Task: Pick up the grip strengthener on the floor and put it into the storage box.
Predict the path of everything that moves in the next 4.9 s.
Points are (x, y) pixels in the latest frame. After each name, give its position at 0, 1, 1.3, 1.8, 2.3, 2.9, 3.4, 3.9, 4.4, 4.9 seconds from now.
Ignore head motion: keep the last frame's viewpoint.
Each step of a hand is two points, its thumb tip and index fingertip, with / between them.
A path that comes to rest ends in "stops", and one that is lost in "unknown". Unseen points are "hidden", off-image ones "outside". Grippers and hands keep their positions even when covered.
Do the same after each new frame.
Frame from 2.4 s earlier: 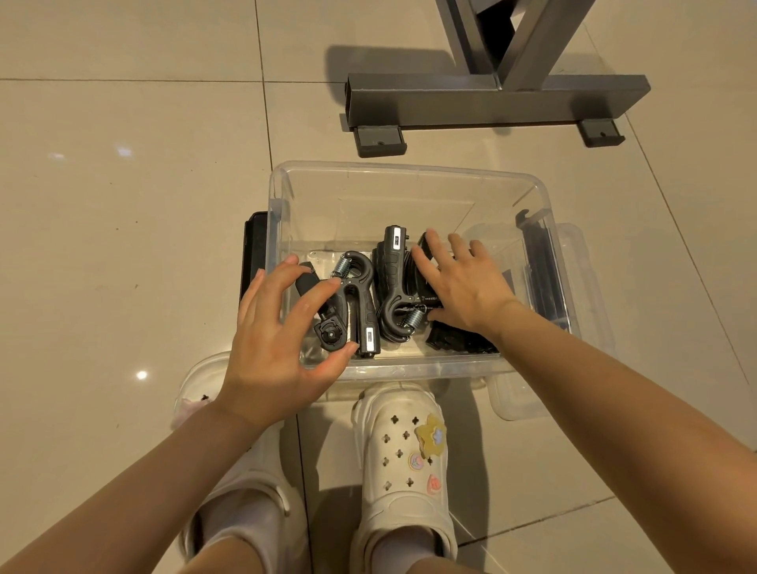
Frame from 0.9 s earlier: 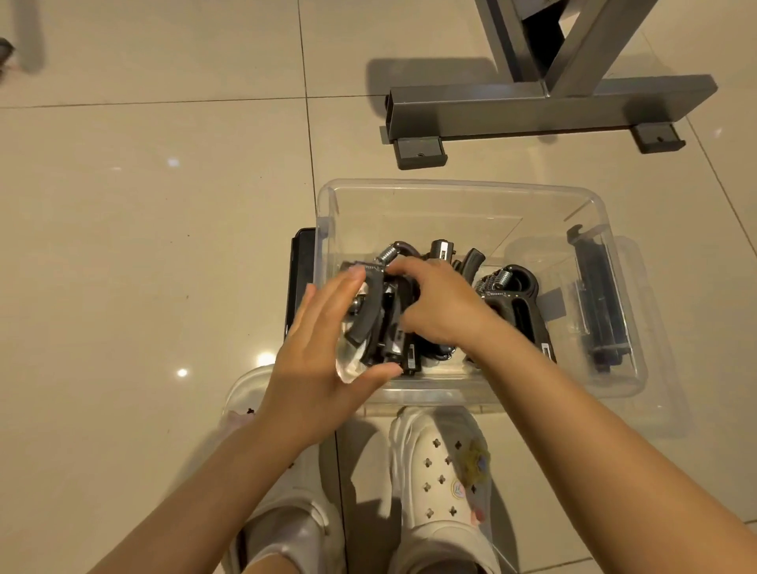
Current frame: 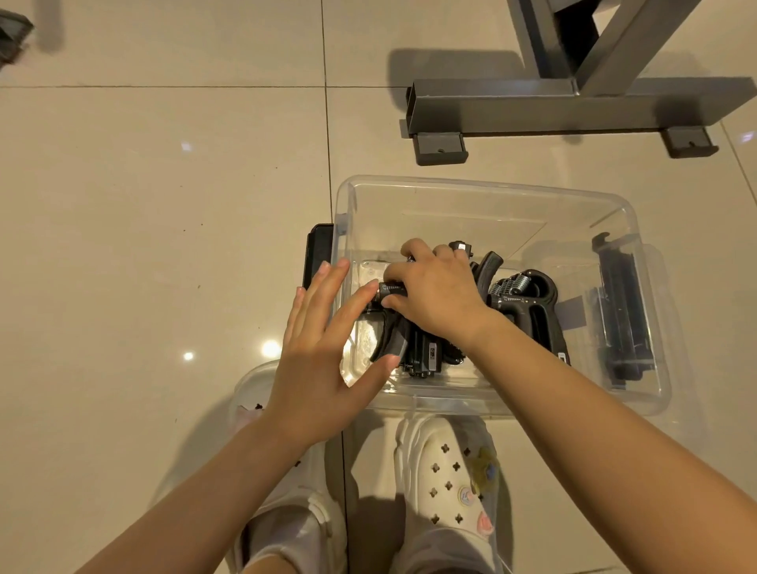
right hand: (381, 295)/(384, 272) (396, 347)/(397, 280) (423, 350)/(419, 280) unknown

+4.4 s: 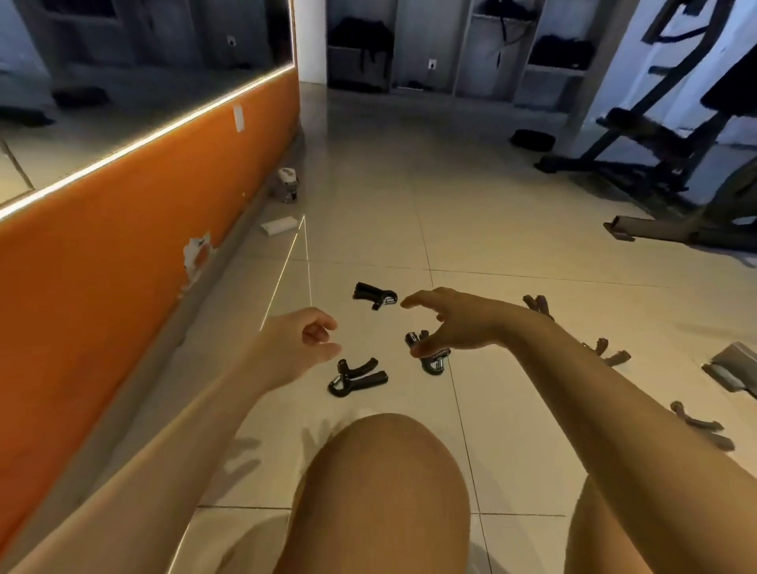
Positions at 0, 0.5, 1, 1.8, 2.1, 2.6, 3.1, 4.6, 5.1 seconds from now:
black grip strengthener: (356, 379) (356, 379) (356, 379) (347, 380) (365, 358) (344, 352) (341, 346) (415, 308) (533, 319)
black grip strengthener: (428, 353) (428, 353) (428, 353) (421, 383) (420, 380) (427, 377) (402, 349) (456, 341) (570, 389)
left hand: (342, 347)/(339, 328) (348, 294)/(347, 286) (388, 355)/(384, 344) (384, 392)/(381, 364) (382, 363)/(379, 342) (360, 350)/(351, 341) (358, 344)/(354, 336) (434, 309)/(441, 285) (579, 309)/(592, 273)
right hand: (406, 350)/(397, 299) (392, 333)/(395, 301) (419, 359)/(427, 342) (426, 398)/(425, 383) (396, 388)/(414, 363) (393, 374)/(402, 357) (387, 343)/(404, 333) (437, 326)/(455, 290) (551, 362)/(573, 322)

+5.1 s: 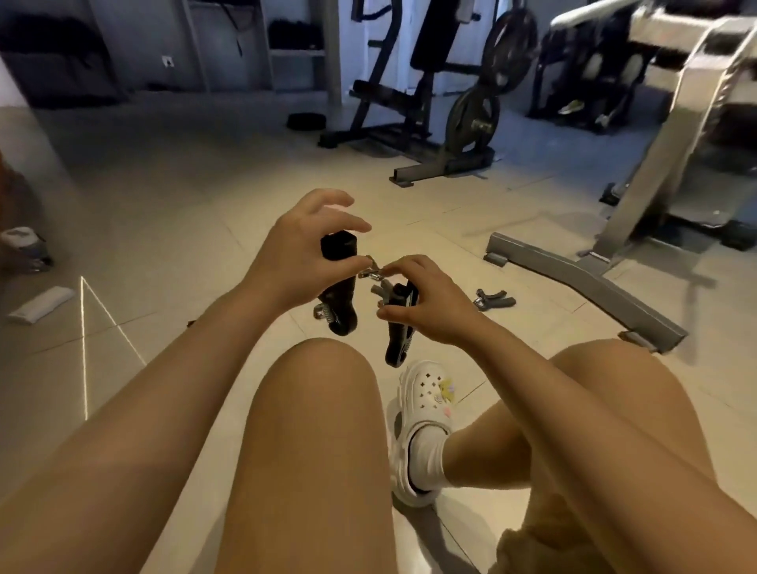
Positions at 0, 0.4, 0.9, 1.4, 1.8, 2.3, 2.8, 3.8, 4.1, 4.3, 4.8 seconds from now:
black grip strengthener: (338, 284) (509, 303) (747, 430) outside outside hidden outside outside outside outside outside
black grip strengthener: (400, 322) (577, 352) outside outside hidden hidden hidden hidden outside outside outside
left hand: (369, 260)/(367, 228) (541, 292)/(553, 266) outside outside outside unknown
right hand: (375, 310)/(378, 270) (536, 337)/(542, 299) outside outside unknown

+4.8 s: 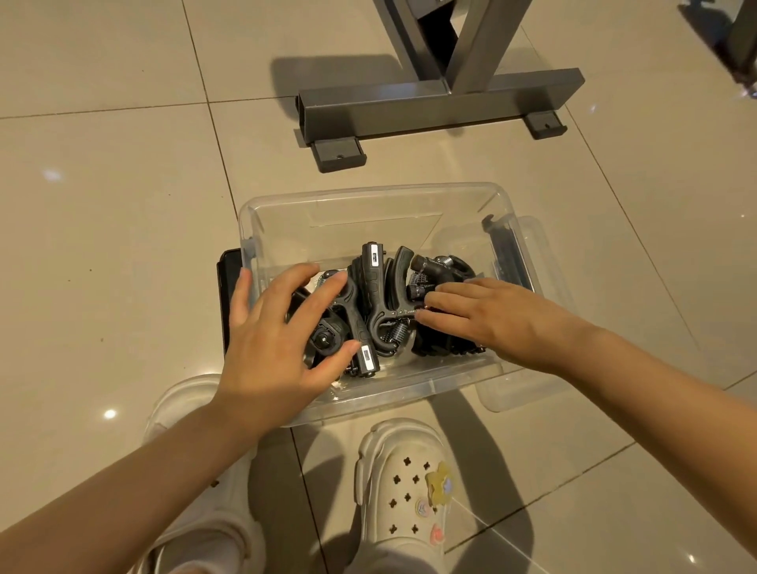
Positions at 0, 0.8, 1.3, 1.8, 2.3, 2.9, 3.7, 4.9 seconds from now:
black grip strengthener: (321, 328) (320, 327) (309, 326) (308, 325) (350, 297) (354, 302) (360, 292) (388, 360)
left hand: (356, 337)/(341, 270) (353, 333)/(336, 262) (342, 332)/(324, 255) (333, 369)/(310, 218) (337, 310)/(300, 226) (329, 302)/(313, 238) (325, 300)/(313, 242) (248, 380)/(256, 300)
right hand: (496, 317)/(424, 310) (432, 301)/(428, 270) (412, 291)/(407, 239) (336, 375)/(310, 262) (354, 333)/(377, 253) (336, 319)/(346, 250) (344, 303)/(362, 245) (414, 477)/(384, 354)

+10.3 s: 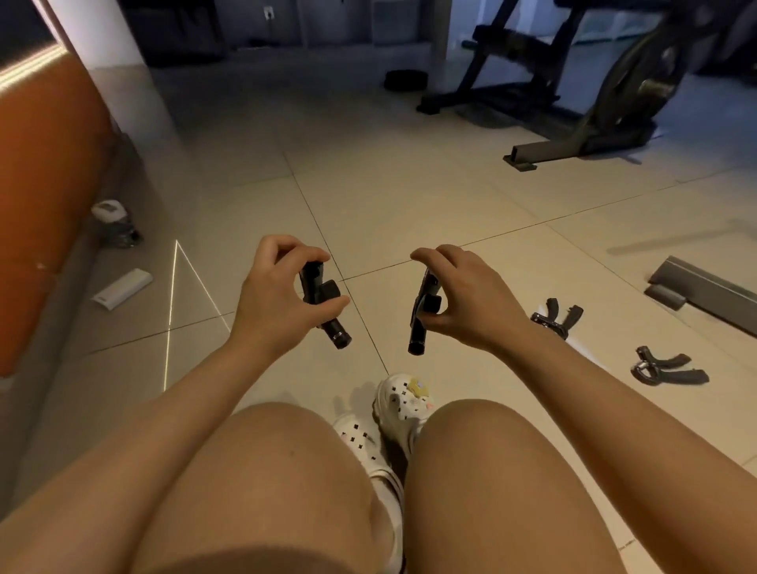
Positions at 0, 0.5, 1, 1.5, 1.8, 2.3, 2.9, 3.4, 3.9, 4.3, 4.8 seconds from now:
black grip strengthener: (322, 302) (477, 296) outside hidden hidden hidden hidden hidden hidden hidden hidden
black grip strengthener: (425, 308) (651, 335) outside hidden hidden hidden hidden hidden hidden hidden hidden
left hand: (344, 300)/(329, 261) (529, 301)/(517, 233) outside unknown
right hand: (420, 313)/(412, 253) (642, 339)/(656, 244) unknown

